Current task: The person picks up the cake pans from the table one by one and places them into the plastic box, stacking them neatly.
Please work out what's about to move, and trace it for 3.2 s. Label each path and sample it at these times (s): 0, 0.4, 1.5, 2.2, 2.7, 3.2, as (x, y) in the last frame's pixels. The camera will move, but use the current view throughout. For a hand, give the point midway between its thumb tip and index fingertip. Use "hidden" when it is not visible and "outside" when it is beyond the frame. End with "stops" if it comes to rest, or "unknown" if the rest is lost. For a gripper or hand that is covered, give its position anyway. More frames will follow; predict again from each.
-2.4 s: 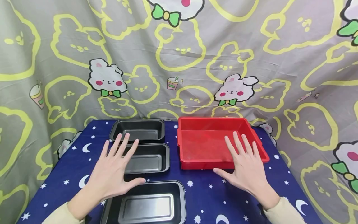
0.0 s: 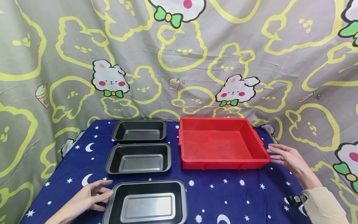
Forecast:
dark metal loaf pan: (146, 203) (146, 203) (146, 204) (149, 203) (155, 196) (164, 183)
left hand: (110, 188) (113, 194) (116, 199) (119, 194) (124, 186) (133, 172)
right hand: (272, 148) (269, 151) stops

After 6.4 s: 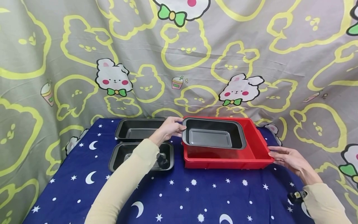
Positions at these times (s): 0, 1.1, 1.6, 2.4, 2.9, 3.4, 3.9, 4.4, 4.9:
dark metal loaf pan: (213, 134) (222, 137) (222, 140) stops
left hand: (186, 125) (197, 129) (199, 131) (200, 132) (198, 133) (197, 131) (189, 126) (181, 125) (168, 126)

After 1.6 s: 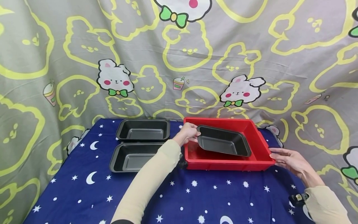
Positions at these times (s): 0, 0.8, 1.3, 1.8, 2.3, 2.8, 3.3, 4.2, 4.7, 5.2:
left hand: (200, 131) (201, 133) (199, 134) (198, 132) (190, 127) (182, 125) (169, 127) (136, 130) (118, 137) (108, 145)

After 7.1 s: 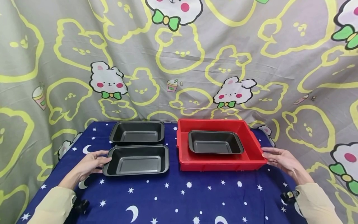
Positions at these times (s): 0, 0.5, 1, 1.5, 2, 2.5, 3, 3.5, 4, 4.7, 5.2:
dark metal loaf pan: (136, 160) (136, 161) (136, 161) (137, 162) (137, 162) (136, 157) (136, 152) (140, 144) (148, 137) (165, 132) (176, 131)
left hand: (108, 157) (108, 157) (107, 158) (107, 159) (106, 158) (105, 154) (106, 147) (108, 138) (117, 132) (134, 128) (146, 126)

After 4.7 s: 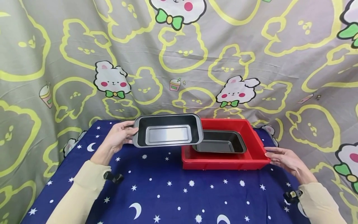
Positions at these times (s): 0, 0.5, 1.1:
dark metal loaf pan: (168, 131) (179, 129) (192, 130)
left hand: (137, 127) (149, 125) (165, 126)

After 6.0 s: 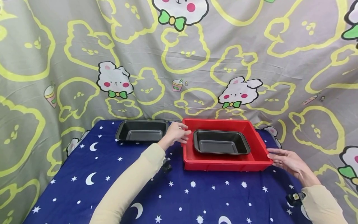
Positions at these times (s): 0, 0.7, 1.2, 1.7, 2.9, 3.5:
left hand: (190, 131) (172, 125) (152, 125) (132, 122) (114, 128) (118, 127)

